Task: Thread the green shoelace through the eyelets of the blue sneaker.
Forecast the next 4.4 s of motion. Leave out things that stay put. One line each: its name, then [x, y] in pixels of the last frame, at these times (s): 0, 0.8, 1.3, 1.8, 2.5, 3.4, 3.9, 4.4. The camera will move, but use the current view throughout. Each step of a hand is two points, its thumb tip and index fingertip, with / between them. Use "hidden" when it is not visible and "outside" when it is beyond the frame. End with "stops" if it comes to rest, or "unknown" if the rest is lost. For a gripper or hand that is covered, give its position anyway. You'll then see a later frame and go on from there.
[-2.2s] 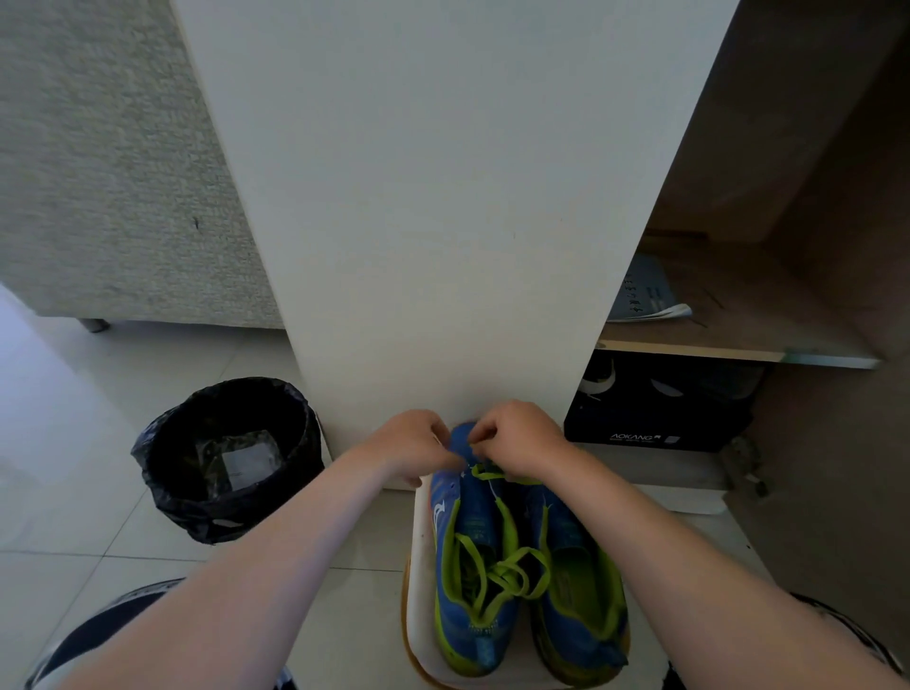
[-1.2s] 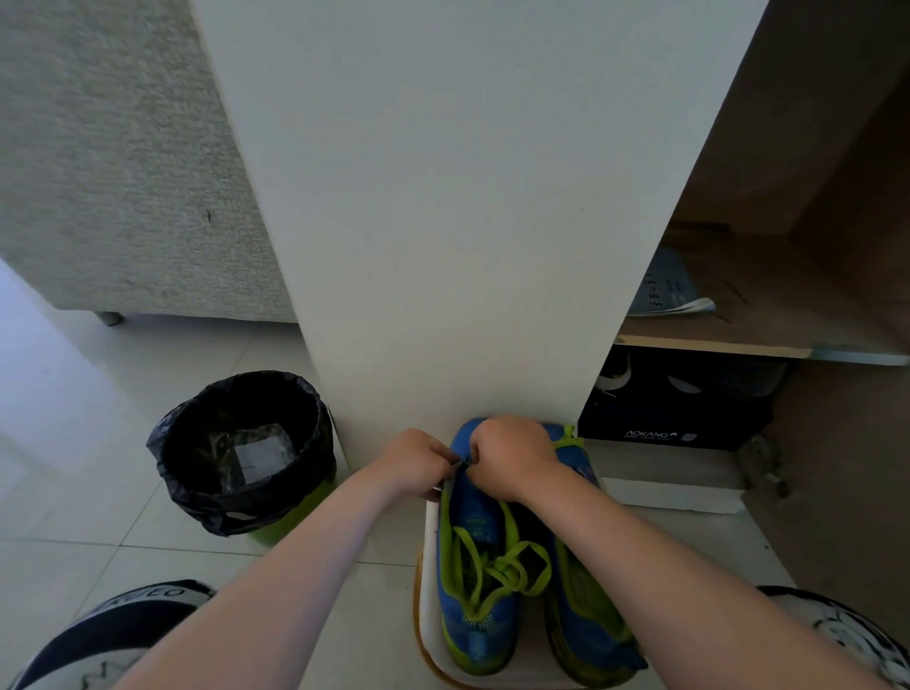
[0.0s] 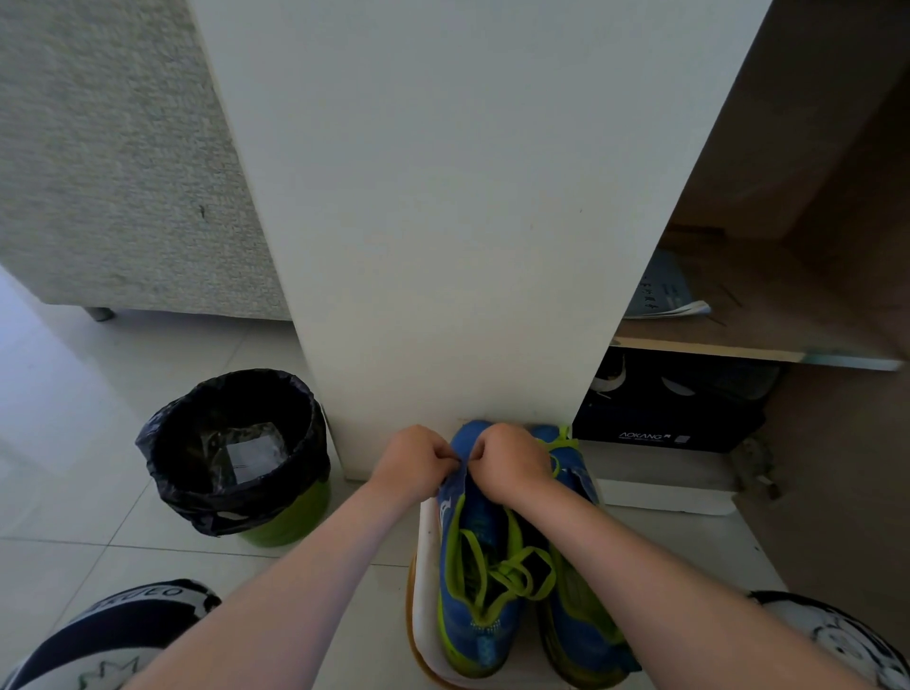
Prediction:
green shoelace: [468, 467] [461, 461] [477, 464] [471, 463] [444, 468] [471, 472] [484, 428] [467, 480]
blue sneaker with green trim: [479, 551] [479, 552] [474, 556] [474, 556] [465, 553] [479, 569] stops
left hand: [450, 464]/[453, 480] [390, 355]/[402, 361] [410, 387]/[399, 408] [443, 341]/[427, 372] [388, 466]/[377, 476] [380, 299]/[381, 298] [425, 280]/[455, 298] [408, 393]/[423, 385]
right hand: [483, 460]/[477, 473] [512, 474]/[490, 456] [516, 430]/[532, 445] [521, 377]/[508, 384] [490, 482]/[482, 467] [541, 341]/[499, 301] [512, 231]/[501, 294] [570, 376]/[518, 395]

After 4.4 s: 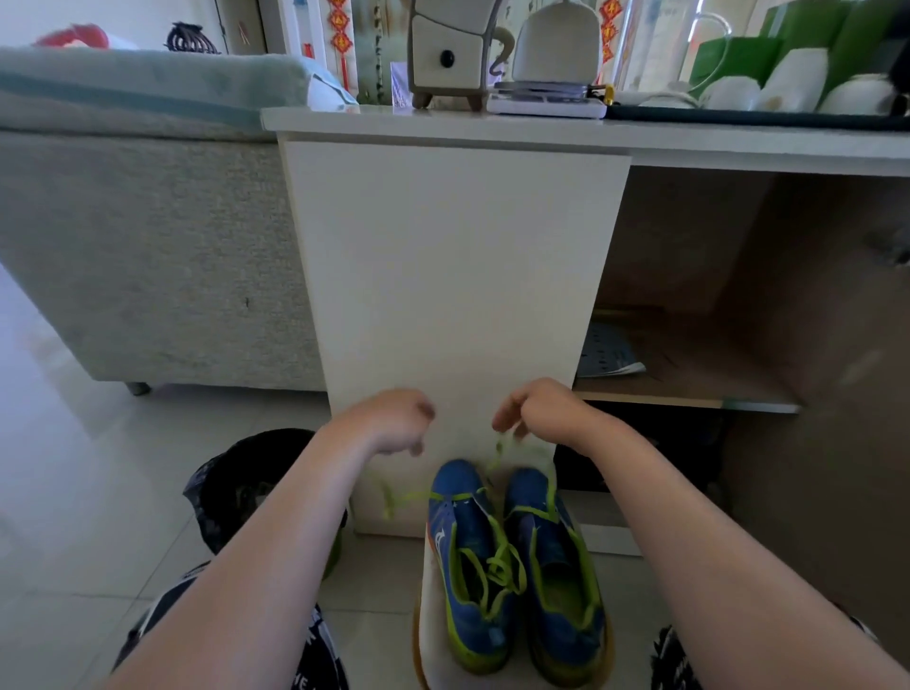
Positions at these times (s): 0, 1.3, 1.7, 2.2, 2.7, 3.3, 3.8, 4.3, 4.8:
green shoelace: [461, 495] [421, 489] [435, 490] [486, 445] [506, 413] [532, 370] [464, 492] stops
blue sneaker with green trim: [471, 565] [466, 559] [470, 553] stops
left hand: [417, 430]/[427, 426] [371, 480]/[371, 489] [412, 436]/[406, 445] [434, 364]/[448, 334] [439, 283]/[459, 311] [458, 192]/[469, 210] [437, 381]/[424, 411] [426, 484]/[415, 475] [452, 509]/[441, 514]
right hand: [531, 415]/[495, 429] [475, 496]/[479, 488] [491, 473]/[498, 479] [496, 388]/[471, 351] [503, 267]/[487, 307] [484, 204]/[482, 235] [519, 381]/[505, 388] [482, 465]/[480, 477] [470, 491]/[471, 495]

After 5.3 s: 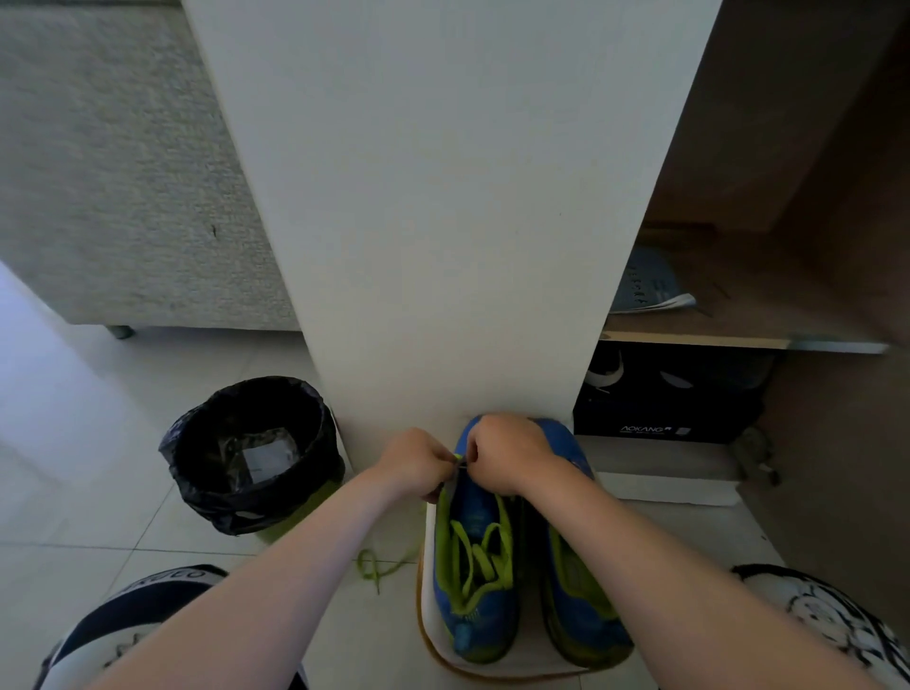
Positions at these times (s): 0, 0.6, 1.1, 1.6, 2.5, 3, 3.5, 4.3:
green shoelace: [461, 461] [463, 465] [465, 462] [462, 463] [459, 463] [457, 463] [463, 447] [457, 417]
left hand: [446, 471]/[454, 478] [451, 470]/[456, 486] [455, 477]/[463, 478] [455, 476]/[457, 488] [445, 477]/[457, 482] [447, 464]/[449, 465] [447, 419]/[454, 413] [432, 351]/[448, 351]
right hand: [485, 463]/[484, 475] [484, 467]/[493, 472] [491, 461]/[496, 470] [492, 467]/[496, 480] [485, 469]/[489, 484] [474, 461]/[476, 467] [448, 423]/[468, 438] [446, 410]/[452, 430]

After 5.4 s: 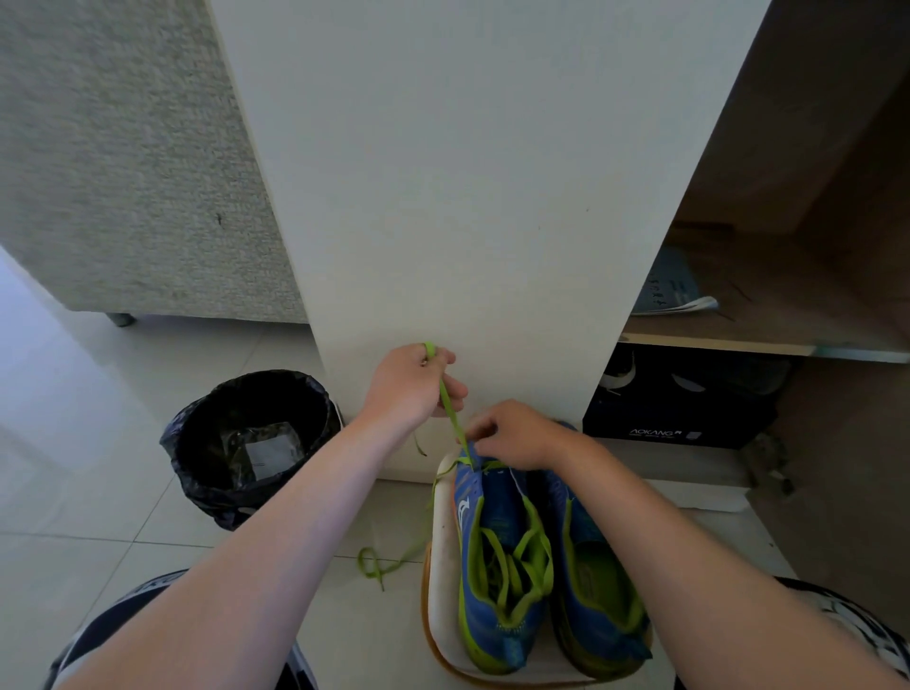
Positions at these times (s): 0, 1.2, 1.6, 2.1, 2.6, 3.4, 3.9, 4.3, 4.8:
green shoelace: [455, 421] [444, 427] [467, 433] [464, 433] [474, 441] [477, 463] [481, 467] [465, 470] [459, 472]
left hand: [435, 358]/[448, 364] [403, 399]/[414, 401] [453, 382]/[476, 384] [466, 365]/[475, 363] [473, 395]/[496, 340] [513, 402]/[525, 358] [482, 376]/[484, 385] [518, 394]/[500, 425] [468, 412]/[473, 426]
right hand: [477, 448]/[456, 444] [474, 443]/[466, 445] [495, 409]/[485, 377] [514, 390]/[510, 408] [517, 389]/[505, 401] [515, 421]/[502, 428] [525, 413]/[504, 409] [509, 408]/[498, 412] [507, 449]/[530, 461]

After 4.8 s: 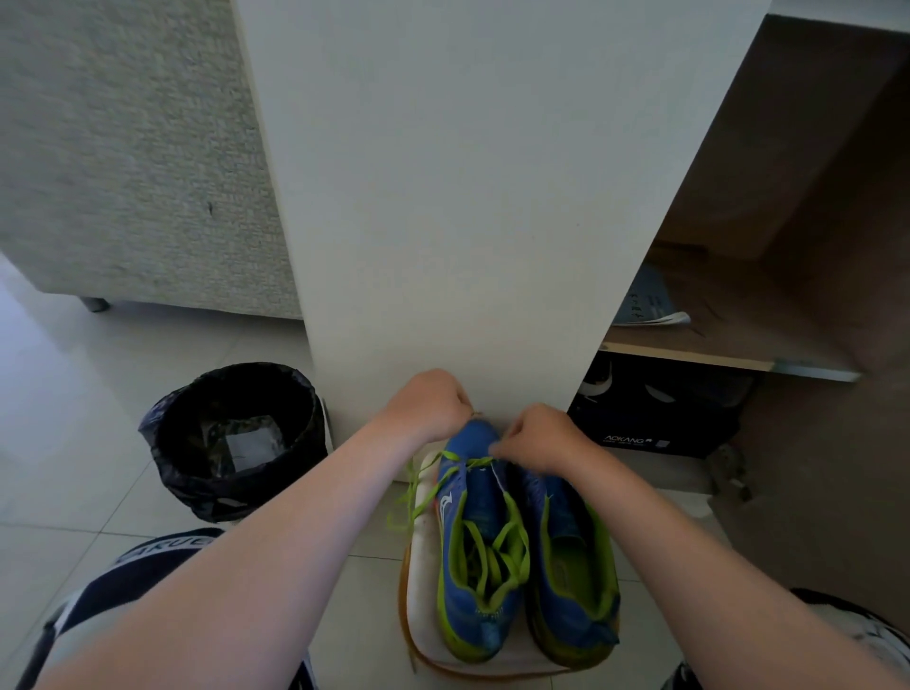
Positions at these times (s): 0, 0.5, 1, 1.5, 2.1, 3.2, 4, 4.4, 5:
green shoelace: [444, 467] [491, 460] [502, 462] [496, 462] [496, 462] [503, 446] [516, 445] [507, 427] [527, 414]
left hand: [455, 409]/[459, 423] [484, 461]/[471, 474] [495, 461]/[491, 475] [488, 465]/[481, 476] [484, 462]/[481, 468] [520, 409]/[510, 427] [528, 431]/[529, 440] [516, 341]/[530, 352] [534, 434]/[533, 443]
right hand: [490, 446]/[511, 459] [520, 475]/[515, 478] [523, 473]/[517, 477] [511, 469]/[511, 485] [503, 463]/[514, 486] [530, 397]/[527, 399] [551, 363]/[532, 360] [503, 424]/[494, 429] [537, 349]/[519, 356]

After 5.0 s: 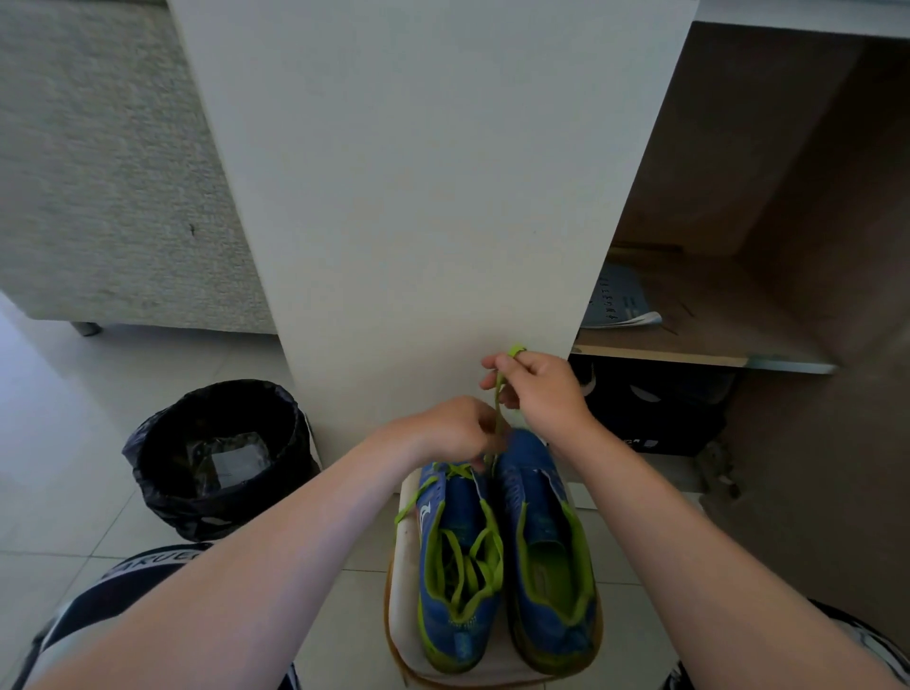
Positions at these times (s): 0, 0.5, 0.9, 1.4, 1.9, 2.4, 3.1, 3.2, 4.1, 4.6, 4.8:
green shoelace: [496, 421] [476, 440] [487, 431] [485, 399] [491, 396] [467, 449] [478, 455] [476, 468] [479, 472] [456, 471] [447, 470]
left hand: [505, 441]/[504, 450] [489, 382]/[481, 407] [468, 356]/[480, 371] [413, 325]/[419, 320] [401, 319]/[395, 314] [455, 426]/[457, 398] [403, 398]/[410, 408] [425, 399]/[431, 410] [450, 427]/[443, 417] [449, 478]/[426, 482] [449, 500]/[431, 503]
right hand: [503, 356]/[485, 364] [502, 396]/[475, 400] [485, 403]/[478, 426] [494, 412]/[493, 426] [504, 416]/[509, 433] [436, 379]/[431, 393] [510, 416]/[478, 397] [463, 419]/[435, 396] [463, 427]/[449, 431] [465, 469]/[461, 474] [464, 475]/[465, 486]

